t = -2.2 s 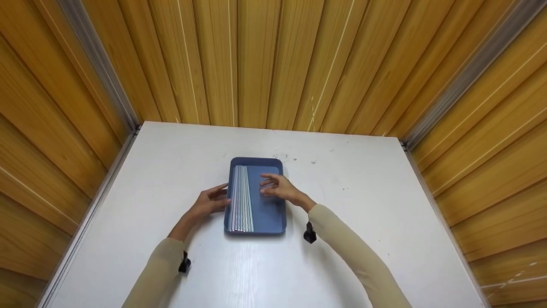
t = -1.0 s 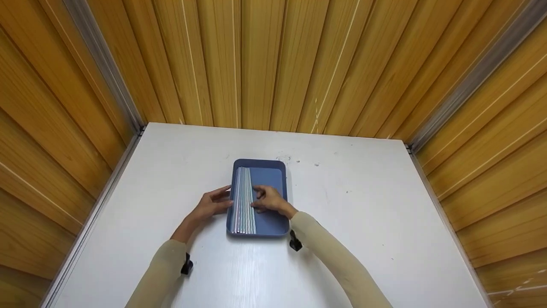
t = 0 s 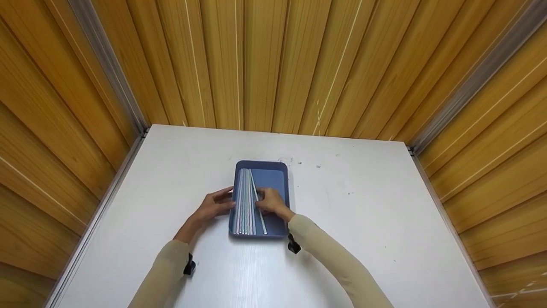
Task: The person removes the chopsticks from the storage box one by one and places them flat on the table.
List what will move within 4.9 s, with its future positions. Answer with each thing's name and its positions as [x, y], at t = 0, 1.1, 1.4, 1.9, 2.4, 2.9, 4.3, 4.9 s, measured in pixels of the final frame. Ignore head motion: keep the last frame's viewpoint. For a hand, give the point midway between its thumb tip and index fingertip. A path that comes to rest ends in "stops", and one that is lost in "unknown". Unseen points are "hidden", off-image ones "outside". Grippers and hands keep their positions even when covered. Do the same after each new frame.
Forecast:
pale green chopstick: [258, 200] [266, 198] [275, 195] [293, 193] [301, 195] [301, 201] stops
right hand: [260, 199] [270, 198] [279, 193] [298, 190] [307, 192] [306, 199] [308, 198] [300, 188]

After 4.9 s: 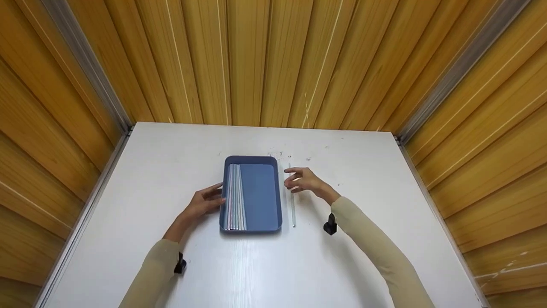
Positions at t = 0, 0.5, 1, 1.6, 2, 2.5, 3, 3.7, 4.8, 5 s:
pale blue chopstick: [243, 197] [243, 197] [243, 197] [243, 197] [243, 197] [245, 196] [246, 195] [249, 193] [270, 189] [276, 188]
right hand: [290, 181] [270, 182] [259, 189] [251, 196] [246, 197] [248, 196] [251, 195] [254, 194] [274, 186] [281, 184]

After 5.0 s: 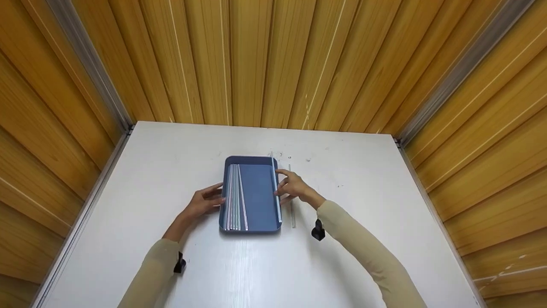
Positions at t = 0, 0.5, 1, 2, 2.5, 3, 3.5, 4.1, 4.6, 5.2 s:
pale blue chopstick: [276, 188] [286, 187] [294, 188] [300, 195] stops
right hand: [281, 185] [291, 184] [300, 184] [305, 194] [303, 194] [304, 194] [307, 193] [299, 185] [278, 183] [257, 191]

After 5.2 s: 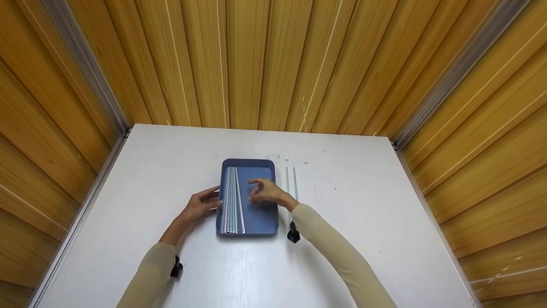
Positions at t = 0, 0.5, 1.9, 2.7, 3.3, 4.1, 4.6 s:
pale pink chopstick: [240, 199] [240, 199] [246, 198] [256, 192] [269, 193] [295, 191] [304, 194]
right hand: [254, 194] [248, 197] [249, 198] [260, 188] [272, 189] [300, 187] [310, 192]

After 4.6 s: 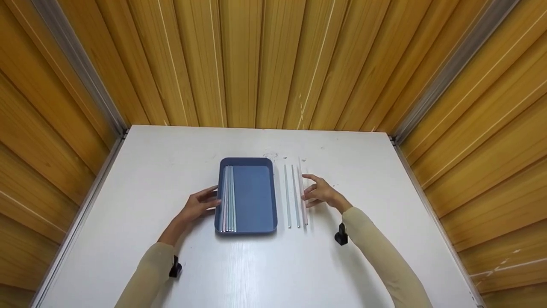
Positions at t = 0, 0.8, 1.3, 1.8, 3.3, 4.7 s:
right hand: [308, 189] [308, 196] [309, 195] [305, 190] [255, 192] [240, 198]

